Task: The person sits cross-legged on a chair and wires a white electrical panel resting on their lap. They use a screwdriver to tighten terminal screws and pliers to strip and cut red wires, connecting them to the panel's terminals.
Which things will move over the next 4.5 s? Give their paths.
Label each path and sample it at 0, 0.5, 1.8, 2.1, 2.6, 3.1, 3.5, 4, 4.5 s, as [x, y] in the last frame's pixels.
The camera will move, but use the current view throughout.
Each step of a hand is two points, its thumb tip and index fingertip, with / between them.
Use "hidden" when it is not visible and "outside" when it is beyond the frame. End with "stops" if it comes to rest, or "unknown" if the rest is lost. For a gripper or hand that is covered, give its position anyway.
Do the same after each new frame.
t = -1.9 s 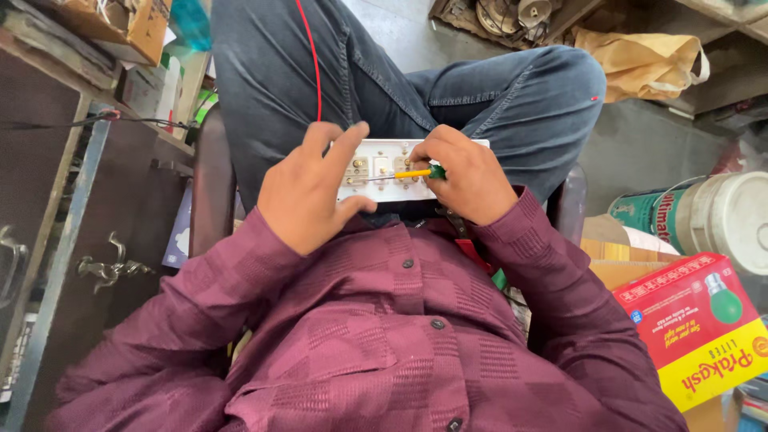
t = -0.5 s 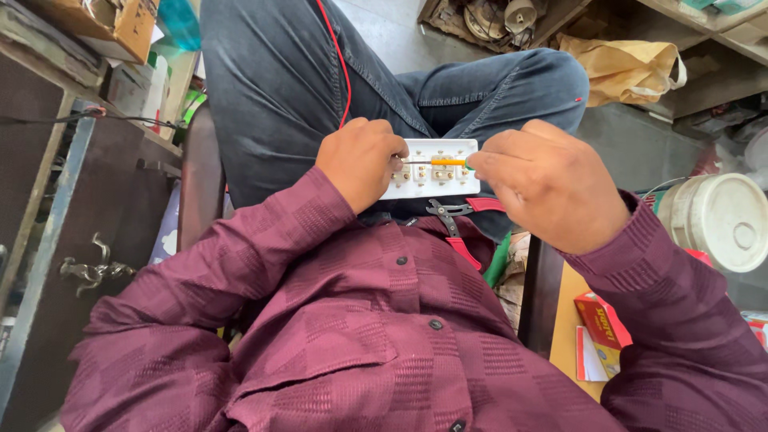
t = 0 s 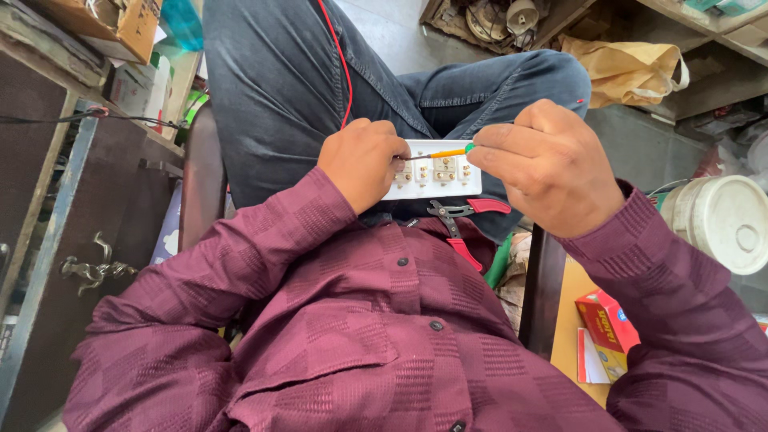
green and yellow screwdriver: [456, 152] [428, 151] [443, 149] [432, 151] [432, 155] [454, 179] [443, 191] [428, 206] [412, 223]
red-handled pliers: [463, 226] [463, 226] [463, 226] [463, 226] [463, 226] [463, 226] [463, 226] [463, 226] [442, 228]
long red wire: [343, 65] [340, 58] [339, 57] [336, 59] [335, 55] [323, 44] [386, 74] [351, 70] [269, 68]
left hand: [397, 164]/[402, 161] [393, 165]/[401, 162] [394, 170]/[404, 163] [392, 169]/[399, 162] [388, 168]/[400, 162] [378, 126]/[378, 105] [383, 175]/[441, 166] [441, 231]/[454, 125] [409, 179]/[414, 164]
right hand: [499, 167]/[473, 157] [458, 151]/[456, 144] [450, 153]/[457, 137] [450, 152]/[464, 139] [448, 166]/[450, 139] [453, 192]/[465, 176] [385, 210]/[388, 187] [419, 180]/[412, 175] [432, 239]/[448, 192]

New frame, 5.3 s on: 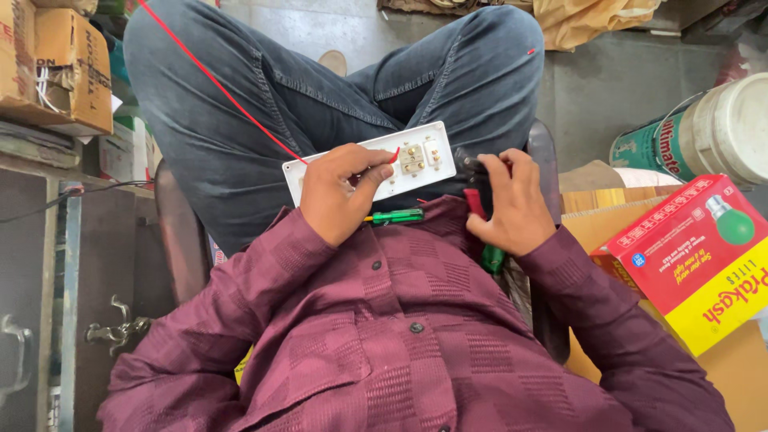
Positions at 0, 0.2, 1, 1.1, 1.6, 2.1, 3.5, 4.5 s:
red-handled pliers: [473, 192] [470, 201] [433, 197] [434, 198] [424, 207] [444, 199] [446, 195] [433, 202]
long red wire: [216, 84] [233, 82] [269, 80] [265, 80] [279, 78] [187, 85] [253, 67] [243, 72]
left hand: [387, 171]/[389, 160] [394, 176]/[398, 165] [393, 177]/[394, 169] [398, 180]/[395, 170] [399, 187]/[373, 197] [374, 164]/[383, 135] [385, 166]/[389, 159] [393, 176]/[394, 168]
right hand: [473, 212]/[485, 156] [468, 207]/[460, 168] [430, 209]/[430, 161] [431, 208]/[432, 165] [420, 236]/[406, 184] [443, 217]/[431, 161] [442, 209]/[436, 152] [432, 221]/[421, 183]

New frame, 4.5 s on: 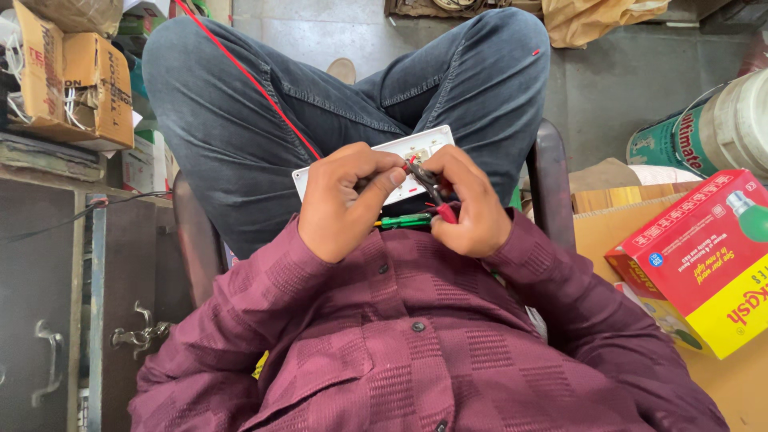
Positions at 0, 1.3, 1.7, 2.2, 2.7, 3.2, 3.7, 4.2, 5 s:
red-handled pliers: [439, 200] [438, 225] stops
long red wire: [252, 79] [254, 74] [267, 73] [261, 82] [249, 85] [242, 83] [268, 71] [270, 78] [274, 69]
short red wire piece: hidden hidden hidden [433, 167] [417, 183] [413, 181] [413, 172] [423, 183] [421, 188]
left hand: [398, 176]/[399, 168] [400, 189]/[403, 181] [400, 186]/[403, 179] [419, 195]/[413, 186] [410, 191]/[402, 186] [408, 188]/[398, 185] [414, 182]/[411, 164] [416, 192]/[413, 189] [411, 192]/[400, 186]
right hand: [440, 219]/[429, 182] [418, 200]/[414, 201] [413, 197]/[410, 194] [429, 174]/[428, 174] [422, 177]/[428, 186] [425, 185]/[428, 178] [424, 181]/[417, 173] [428, 165]/[437, 167] [430, 171]/[435, 176]

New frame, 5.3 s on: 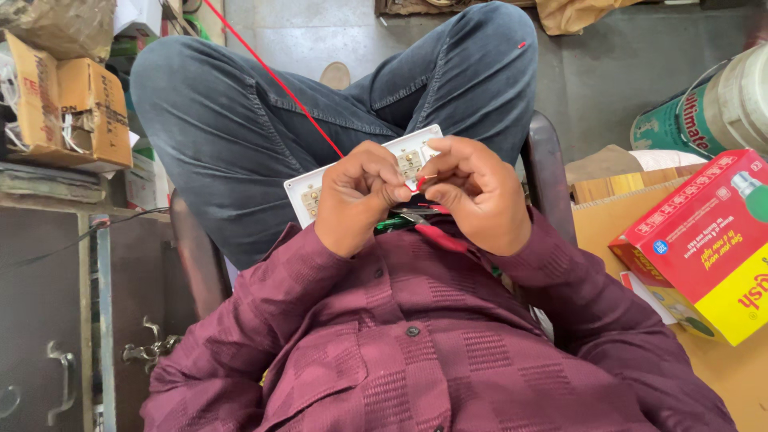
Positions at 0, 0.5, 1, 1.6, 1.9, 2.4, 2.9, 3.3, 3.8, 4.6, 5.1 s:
white electrical switch panel: [368, 179] [366, 185] [358, 182] [357, 181] [357, 181] [358, 181] [359, 179] [360, 177] [358, 178] [350, 172] [347, 175]
long red wire: [276, 79] [252, 99] [230, 80] [226, 79] [225, 78] [227, 80] [229, 84] [234, 82] [228, 85] [278, 76] [266, 75]
short red wire piece: [420, 182] [441, 182] [421, 179] [416, 181] [414, 183] [415, 181] [415, 177] [416, 174] [419, 173] [414, 161] hidden
left hand: [408, 195]/[394, 188] [402, 181]/[407, 163] [402, 182]/[403, 175] [396, 181]/[401, 175] [399, 183]/[401, 177] [403, 180]/[401, 172] [403, 179]/[403, 165] [405, 180]/[403, 160] [409, 178]/[405, 167] [411, 172]/[415, 150] [407, 167]/[407, 165]
right hand: [433, 188]/[435, 153] [450, 181]/[450, 174] [428, 179]/[428, 173] [424, 184]/[424, 177] [419, 187]/[421, 177] [428, 176]/[417, 177] [433, 173]/[419, 171] [427, 171]/[422, 168] [428, 169]/[427, 166] [426, 148]/[422, 145] [422, 153]/[418, 153]

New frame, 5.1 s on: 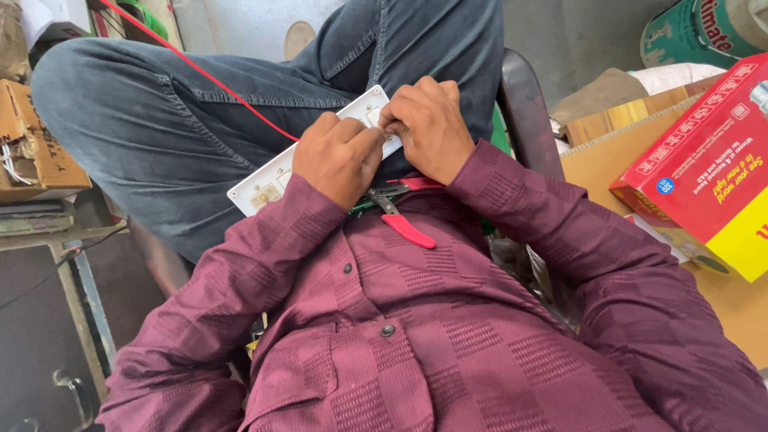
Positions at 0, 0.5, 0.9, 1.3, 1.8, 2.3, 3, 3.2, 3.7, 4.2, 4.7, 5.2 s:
white electrical switch panel: [316, 162] [314, 164] [312, 165] [313, 164] [314, 163] [315, 163] [315, 162] [318, 163] [318, 163] [318, 163] [337, 156] [337, 155]
green and yellow screwdriver: [358, 206] [358, 206] [358, 206] [358, 206] [358, 206] [358, 206] [358, 206] [358, 206] [361, 208] [375, 213] [439, 96] [434, 100]
long red wire: [202, 72] [206, 73] [208, 74] [167, 76] [191, 81] [187, 80] [172, 84] [155, 104] [168, 111] [116, 128] [238, 80] [227, 82]
left hand: [377, 144]/[375, 142] [379, 141]/[370, 134] [375, 143]/[367, 136] [376, 147]/[367, 129] [378, 148]/[368, 135] [376, 143]/[372, 136] [385, 133]/[370, 107] [350, 198]/[338, 200] [342, 219]/[336, 222] [371, 227]/[364, 214] [399, 140]/[406, 115] [401, 134]/[410, 114]
right hand: [391, 125]/[386, 127] [396, 133]/[388, 115] [383, 136]/[385, 120] [386, 135]/[389, 123] [385, 133]/[391, 125] [391, 136]/[393, 121] [399, 146]/[403, 137] [463, 349]/[464, 316] [631, 403]/[610, 409] [414, 204]/[407, 186] [485, 84]/[490, 70] [472, 84]/[479, 69]

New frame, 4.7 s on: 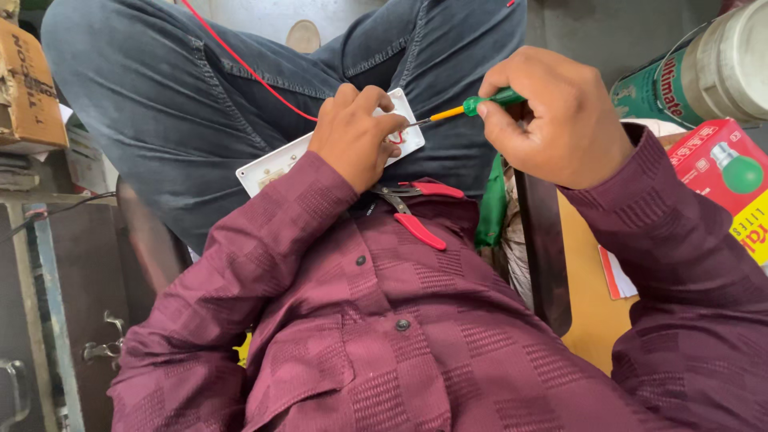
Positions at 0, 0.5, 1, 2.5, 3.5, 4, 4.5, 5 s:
green and yellow screwdriver: [461, 110] [456, 114] [445, 119] [438, 109] [424, 117] [448, 119] [436, 129] [417, 133]
long red wire: [246, 66] [234, 66] [247, 65] [242, 55] [247, 59] [216, 72] [216, 74] [228, 76]
left hand: [396, 151]/[406, 128] [398, 145]/[410, 127] [399, 146]/[411, 127] [393, 145]/[404, 126] [396, 147]/[407, 127] [387, 165]/[393, 134] [384, 156]/[393, 136] [381, 152]/[390, 138]
right hand: [491, 109]/[498, 97] [478, 107]/[487, 95] [458, 126]/[485, 110] [440, 119]/[451, 92] [438, 123]/[459, 104] [466, 131]/[467, 109] [456, 142]/[454, 131] [442, 140]/[452, 128]

